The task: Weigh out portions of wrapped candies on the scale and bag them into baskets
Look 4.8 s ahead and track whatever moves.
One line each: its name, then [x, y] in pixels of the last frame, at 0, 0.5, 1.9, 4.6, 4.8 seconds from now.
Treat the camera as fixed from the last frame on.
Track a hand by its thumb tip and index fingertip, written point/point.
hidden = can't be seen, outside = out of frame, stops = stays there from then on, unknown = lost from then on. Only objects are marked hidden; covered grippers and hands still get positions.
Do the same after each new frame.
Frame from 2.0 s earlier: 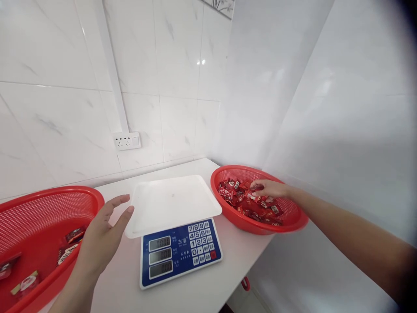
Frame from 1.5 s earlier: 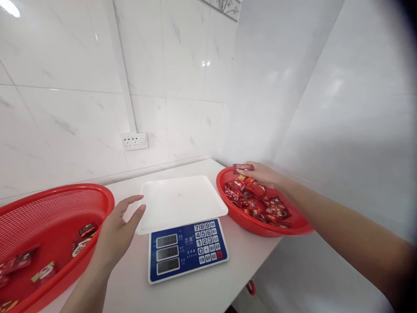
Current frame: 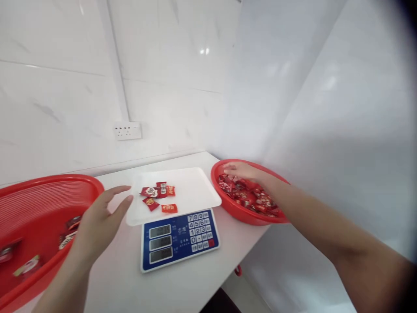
dark red wrapped candy: hidden [253, 189] [183, 198] stops
orange-red wrapped candy: hidden hidden hidden [243, 181] [219, 177]
left hand: [133, 195]/[129, 187] [137, 196]/[130, 190] [124, 194]/[123, 185] unknown
right hand: [224, 172]/[223, 170] [251, 199]/[248, 196] [211, 183]/[204, 176] [245, 177]/[241, 178] [219, 175]/[216, 177]

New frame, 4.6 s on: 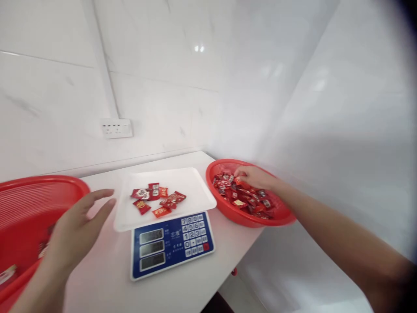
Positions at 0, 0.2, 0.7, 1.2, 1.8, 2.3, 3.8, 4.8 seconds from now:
orange-red wrapped candy: [238, 181] [214, 178] [152, 211] stops
right hand: [240, 178]/[236, 178] [214, 175]/[211, 178] [176, 186]/[167, 184] [182, 186]/[177, 176] [192, 200]/[188, 201] [220, 230]/[217, 226] [218, 234]/[216, 229] [216, 232]/[214, 228]

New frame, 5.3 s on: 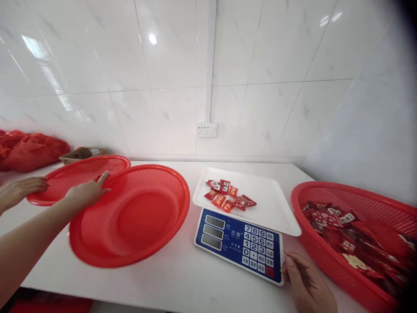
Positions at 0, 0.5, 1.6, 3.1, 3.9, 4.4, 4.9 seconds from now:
red plastic basket: [132, 215] hidden [155, 184] stops
handful of red wrapped candies: [223, 194] [223, 194] [223, 194] [223, 195] [216, 185] [168, 184] [168, 184]
right hand: [286, 258]/[285, 255] [285, 258]/[284, 254] [248, 205]/[238, 197] [219, 203]/[215, 195] [202, 181]/[203, 182] [220, 192]/[220, 184] [220, 189]/[219, 182]

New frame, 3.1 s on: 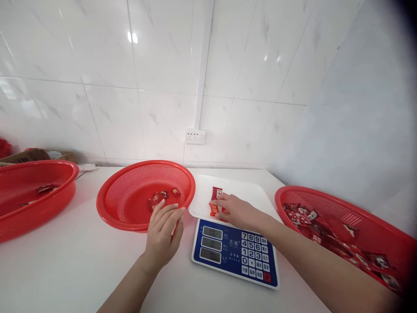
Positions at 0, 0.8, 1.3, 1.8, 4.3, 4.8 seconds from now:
handful of red wrapped candies: [216, 203] [211, 193] [158, 194] stops
handful of red wrapped candies: hidden hidden hidden hidden [330, 239] [312, 234]
right hand: [217, 212]/[211, 204] [200, 190]/[201, 191] [215, 200]/[213, 191] [216, 198]/[214, 190] [337, 253]/[313, 237] [320, 247]/[302, 231]

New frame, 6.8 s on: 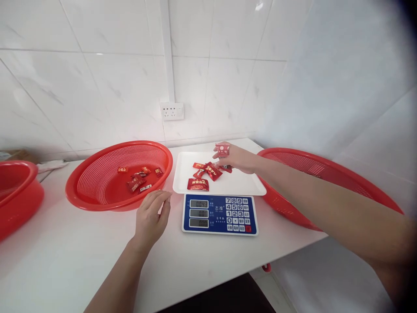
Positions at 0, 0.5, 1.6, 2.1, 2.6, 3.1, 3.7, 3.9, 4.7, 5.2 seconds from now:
left hand: [167, 199]/[173, 194] [166, 200]/[173, 194] [167, 198]/[172, 194] [166, 198]/[171, 194] [167, 199]/[173, 194] [166, 199]/[172, 194] [168, 201]/[174, 196] [171, 201]/[176, 193] [167, 217]/[167, 205] [169, 214]/[168, 205]
right hand: [217, 166]/[213, 152] [215, 174]/[209, 161] [222, 176]/[216, 163] [207, 167]/[206, 153] [229, 172]/[224, 170] [225, 178]/[219, 175] [260, 216]/[258, 220] [272, 210]/[271, 222] [279, 216]/[279, 230] [274, 210]/[275, 227]

